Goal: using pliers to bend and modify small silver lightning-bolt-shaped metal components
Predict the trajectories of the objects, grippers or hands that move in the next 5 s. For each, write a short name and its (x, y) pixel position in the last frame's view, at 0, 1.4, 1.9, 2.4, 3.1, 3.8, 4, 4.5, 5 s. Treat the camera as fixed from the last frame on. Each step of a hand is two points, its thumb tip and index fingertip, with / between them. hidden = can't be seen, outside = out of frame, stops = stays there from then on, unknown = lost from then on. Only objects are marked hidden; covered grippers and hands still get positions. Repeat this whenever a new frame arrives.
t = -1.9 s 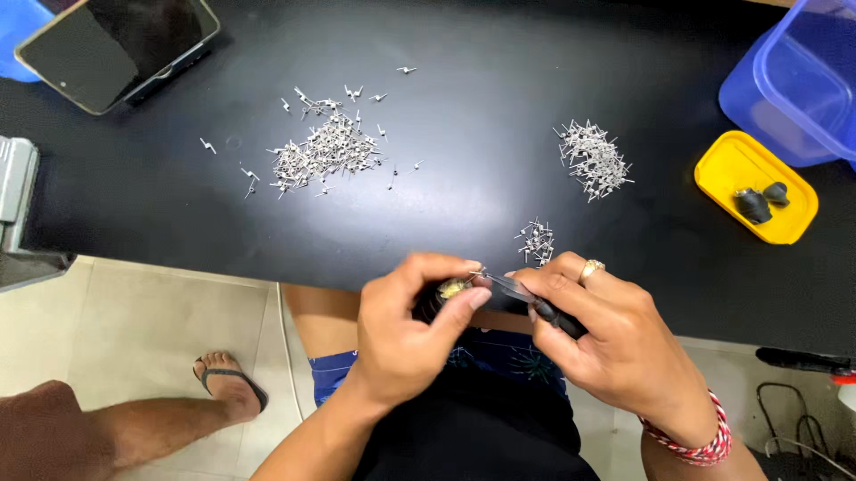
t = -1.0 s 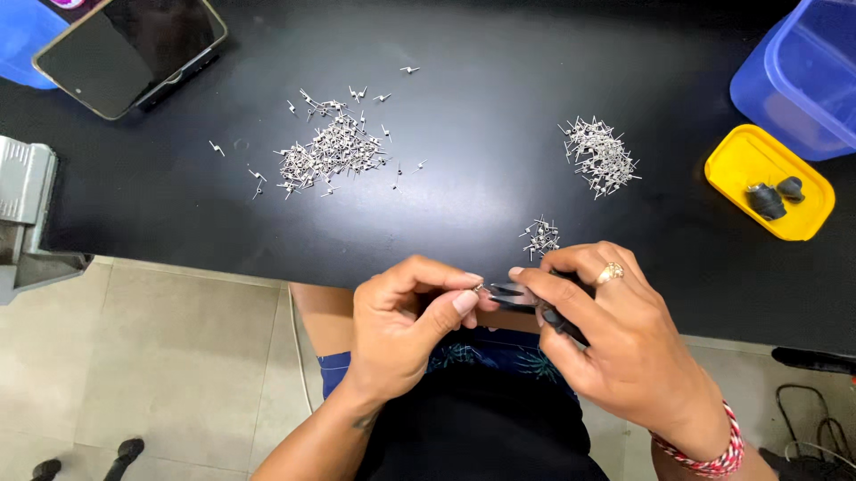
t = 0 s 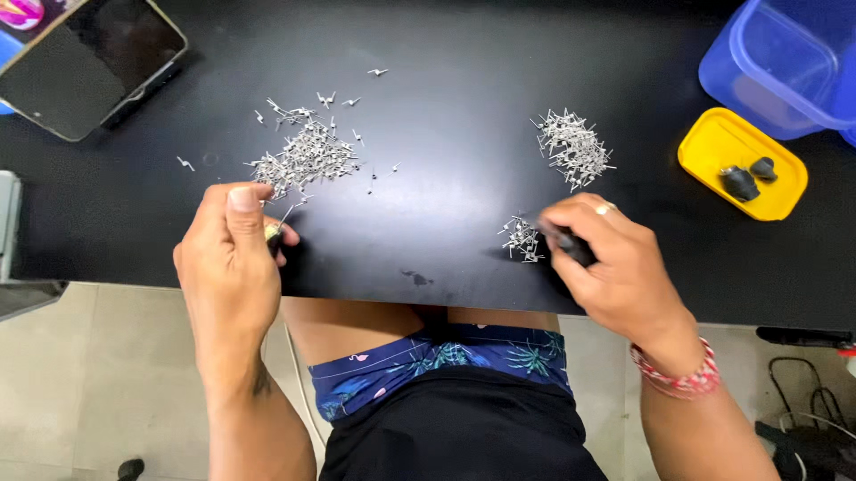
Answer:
black-handled pliers: (566, 240) (547, 258) (530, 285) (502, 268) (500, 276) (511, 300) (508, 294) (503, 297) (506, 331)
black-handled pin tool with brass collar: (272, 235) (430, 293) (426, 292) (411, 289) (400, 281) (422, 331) (421, 311) (409, 300) (370, 343)
small silver lightning-bolt component: hidden (460, 245) (452, 250) (436, 244) (443, 252) (449, 279) (445, 274) (446, 286) (422, 347)
left hand: (238, 186)/(277, 198) (448, 257)/(456, 253) (444, 257)/(448, 238) (423, 254)/(432, 248) (430, 250)/(435, 257) (444, 295)/(423, 296) (435, 276)/(440, 274) (436, 292)/(437, 287) (415, 337)/(419, 335)
right hand: (557, 240)/(547, 231) (513, 265)/(515, 245) (506, 291)/(495, 282) (509, 275)/(481, 250) (494, 276)/(476, 260) (502, 297)/(476, 282) (506, 296)/(477, 273) (504, 295)/(474, 268) (502, 322)/(478, 298)

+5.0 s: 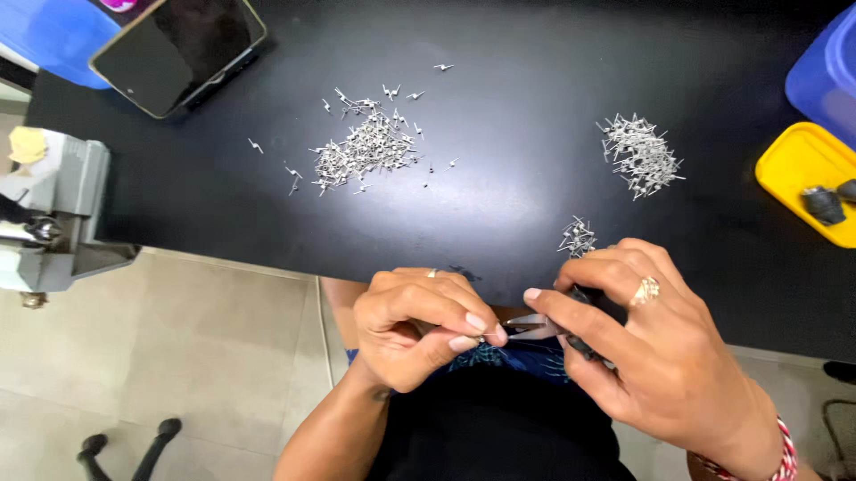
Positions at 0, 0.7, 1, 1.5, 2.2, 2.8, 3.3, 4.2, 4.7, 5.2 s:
black-handled pliers: (564, 334) (647, 276) (611, 291) (643, 281) (636, 298) (584, 293) (574, 313) (595, 312) (578, 319) (580, 358)
black-handled pin tool with brass collar: (431, 330) (348, 215) (406, 232) (513, 297) (533, 305) (497, 307) (486, 308) (491, 322) (477, 309) (473, 348)
small silver lightning-bolt component: hidden hidden hidden hidden (572, 293) (526, 267) (517, 281) (517, 282) (522, 297) (504, 367)
left hand: (475, 329)/(479, 328) (388, 185)/(363, 194) (418, 236)/(417, 211) (543, 297)/(552, 282) (562, 304)/(560, 278) (514, 271)/(520, 271) (508, 270)/(509, 287) (513, 289)/(514, 263) (513, 300)/(519, 298) (498, 355)/(501, 338)
right hand: (559, 324)/(538, 297) (642, 275)/(631, 266) (615, 285)/(589, 282) (642, 277)/(627, 266) (578, 300)/(604, 288) (582, 298)/(555, 268) (577, 315)/(545, 290) (588, 310)/(560, 279) (584, 308)/(554, 287) (580, 352)/(560, 323)

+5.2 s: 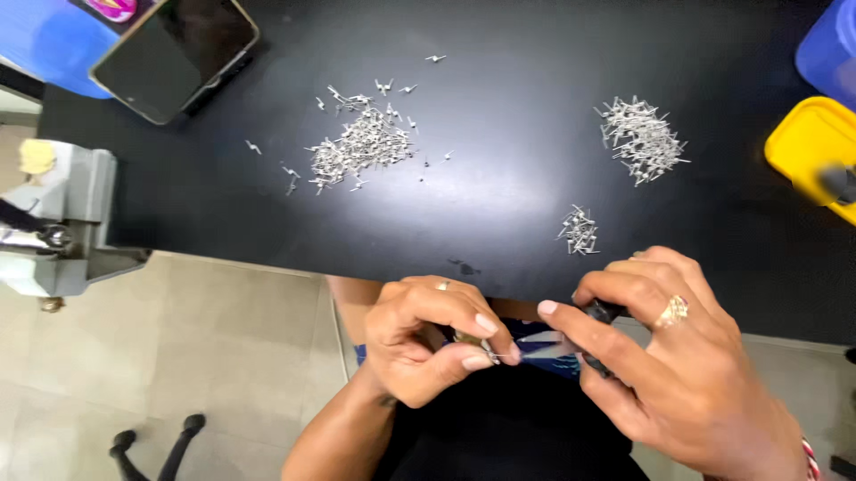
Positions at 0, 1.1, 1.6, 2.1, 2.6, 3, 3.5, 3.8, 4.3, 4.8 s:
black-handled pliers: (575, 347) (660, 255) (600, 217) (642, 252) (596, 279) (574, 272) (571, 291) (574, 301) (578, 293) (566, 324)
black-handled pin tool with brass collar: (461, 338) (339, 225) (471, 252) (520, 281) (481, 287) (483, 291) (478, 278) (481, 331) (463, 286) (452, 312)
small silver lightning-bolt component: hidden hidden hidden (569, 266) (510, 238) (512, 244) (511, 259) (510, 278) (501, 271) (503, 313)
left hand: (486, 345)/(489, 328) (321, 207)/(339, 193) (479, 260)/(485, 233) (554, 281)/(545, 261) (498, 247)/(509, 242) (500, 251)/(511, 246) (514, 281)/(502, 256) (507, 297)/(488, 293) (497, 280)/(496, 269) (494, 313)/(495, 308)
right hand: (576, 341)/(553, 312) (650, 262)/(647, 241) (602, 221)/(590, 206) (582, 267)/(607, 247) (582, 283)/(562, 253) (571, 275)/(544, 242) (571, 294)/(539, 266) (566, 296)/(536, 275) (578, 290)/(548, 260) (567, 307)/(534, 291)

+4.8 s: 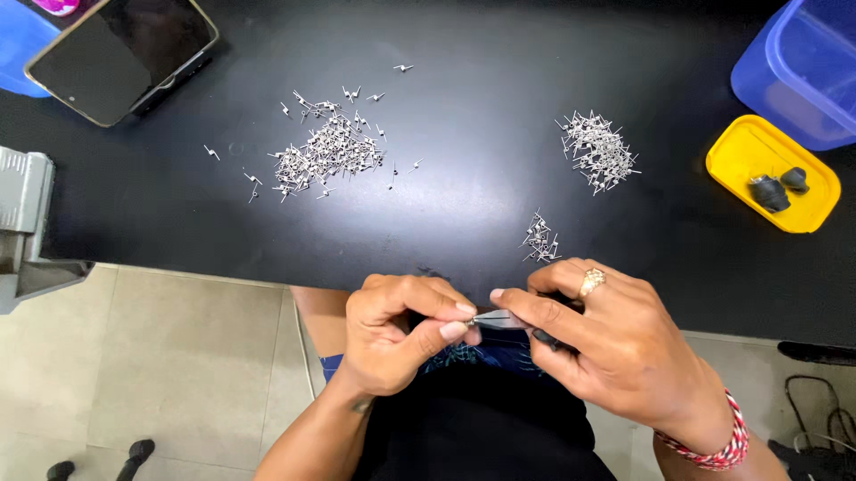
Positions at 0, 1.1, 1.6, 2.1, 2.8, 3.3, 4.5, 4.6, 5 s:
black-handled pliers: (532, 329) (604, 265) (585, 272) (591, 262) (537, 287) (529, 289) (542, 301) (534, 304) (529, 330)
black-handled pin tool with brass collar: (421, 321) (477, 293) (493, 291) (426, 279) (445, 302) (428, 276) (437, 295) (437, 299) (426, 318)
small silver lightning-bolt component: hidden hidden (530, 275) (457, 238) (470, 256) (475, 264) (476, 282) (481, 286) (472, 316)
left hand: (463, 321)/(464, 316) (508, 292)/(517, 276) (525, 287)/(507, 275) (448, 247)/(451, 243) (460, 265)/(471, 259) (465, 256)/(465, 266) (472, 291)/(470, 283) (470, 294)/(473, 286) (464, 316)/(464, 313)
right hand: (533, 313)/(501, 298) (565, 258)/(581, 260) (543, 277)/(556, 265) (559, 265)/(562, 250) (539, 288)/(509, 259) (526, 289)/(497, 266) (543, 299)/(511, 271) (533, 302)/(503, 271) (531, 328)/(495, 302)

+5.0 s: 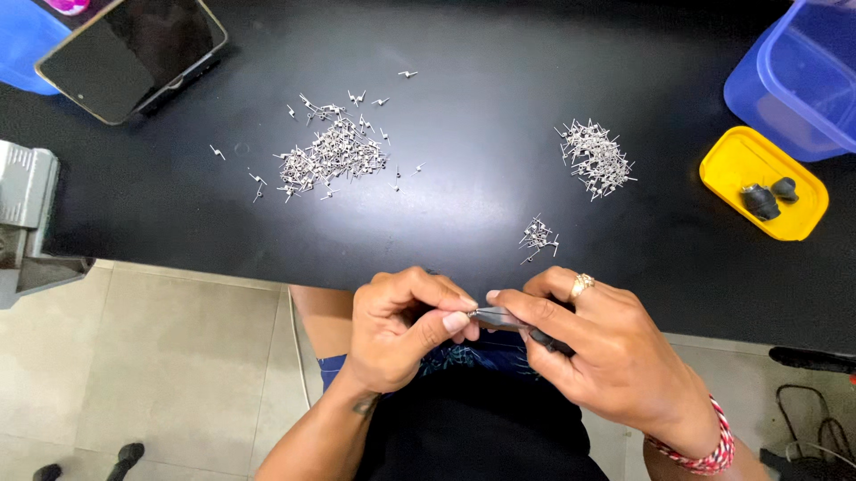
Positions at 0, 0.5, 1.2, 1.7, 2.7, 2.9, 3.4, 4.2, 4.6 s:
black-handled pliers: (528, 329) (533, 312) (522, 323) (521, 309) hidden hidden hidden (614, 344) (590, 318)
black-handled pin tool with brass collar: (428, 315) (420, 322) (433, 324) (417, 304) (291, 249) (293, 251) (291, 248) (487, 355) (483, 328)
small silver lightning-bolt component: (472, 314) (445, 307) (464, 307) (443, 289) hidden hidden hidden hidden hidden
small silver lightning-bolt component: hidden hidden hidden hidden hidden hidden hidden (544, 343) (530, 316)
left hand: (465, 314)/(465, 311) (433, 304)/(436, 298) (454, 297)/(457, 305) (435, 300)/(439, 289) (310, 222)/(323, 209) (312, 223)/(328, 211) (305, 225)/(310, 211) (529, 348)/(539, 352) (521, 325)/(523, 316)
right hand: (530, 327)/(495, 301) (529, 305)/(503, 282) (523, 320)/(491, 299) (522, 310)/(493, 277) (426, 310)/(431, 308) (410, 299)/(419, 296) (409, 310)/(401, 290) (554, 350)/(577, 338) (537, 321)/(547, 312)

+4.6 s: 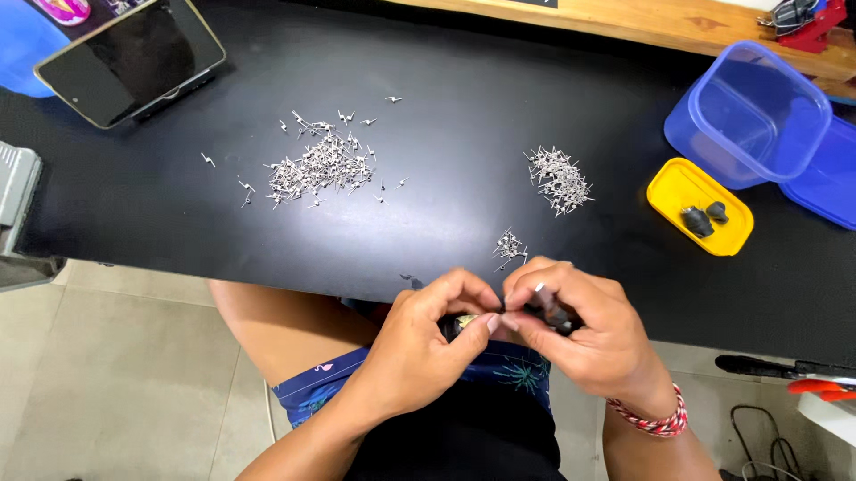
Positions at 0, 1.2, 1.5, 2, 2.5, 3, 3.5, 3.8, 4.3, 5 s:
black-handled pliers: (554, 311) (527, 274) (503, 286) (494, 285) (487, 308) (498, 311) (510, 303) (500, 305) (487, 328) (483, 346)
black-handled pin tool with brass collar: (459, 323) (425, 304) (407, 300) (407, 276) (399, 312) (408, 346) (398, 302) (403, 302) (387, 316) (369, 354)
small silver lightning-bolt component: (502, 311) (458, 266) (427, 251) (435, 257) (430, 283) (439, 293) (434, 280) (440, 290) (435, 316) (423, 356)
left hand: (493, 319)/(495, 312) (450, 275)/(457, 272) (418, 262)/(421, 259) (435, 273)/(439, 258) (418, 269)/(423, 288) (434, 308)/(416, 303) (432, 288)/(425, 249) (441, 300)/(430, 270) (427, 314)/(424, 314) (415, 348)/(419, 345)
right hand: (508, 317)/(516, 307) (512, 294)/(488, 257) (493, 292)/(475, 259) (486, 297)/(473, 260) (484, 315)/(456, 288) (488, 318)/(465, 291) (507, 308)/(478, 277) (501, 312)/(475, 275) (490, 325)/(460, 301) (485, 339)/(461, 319)

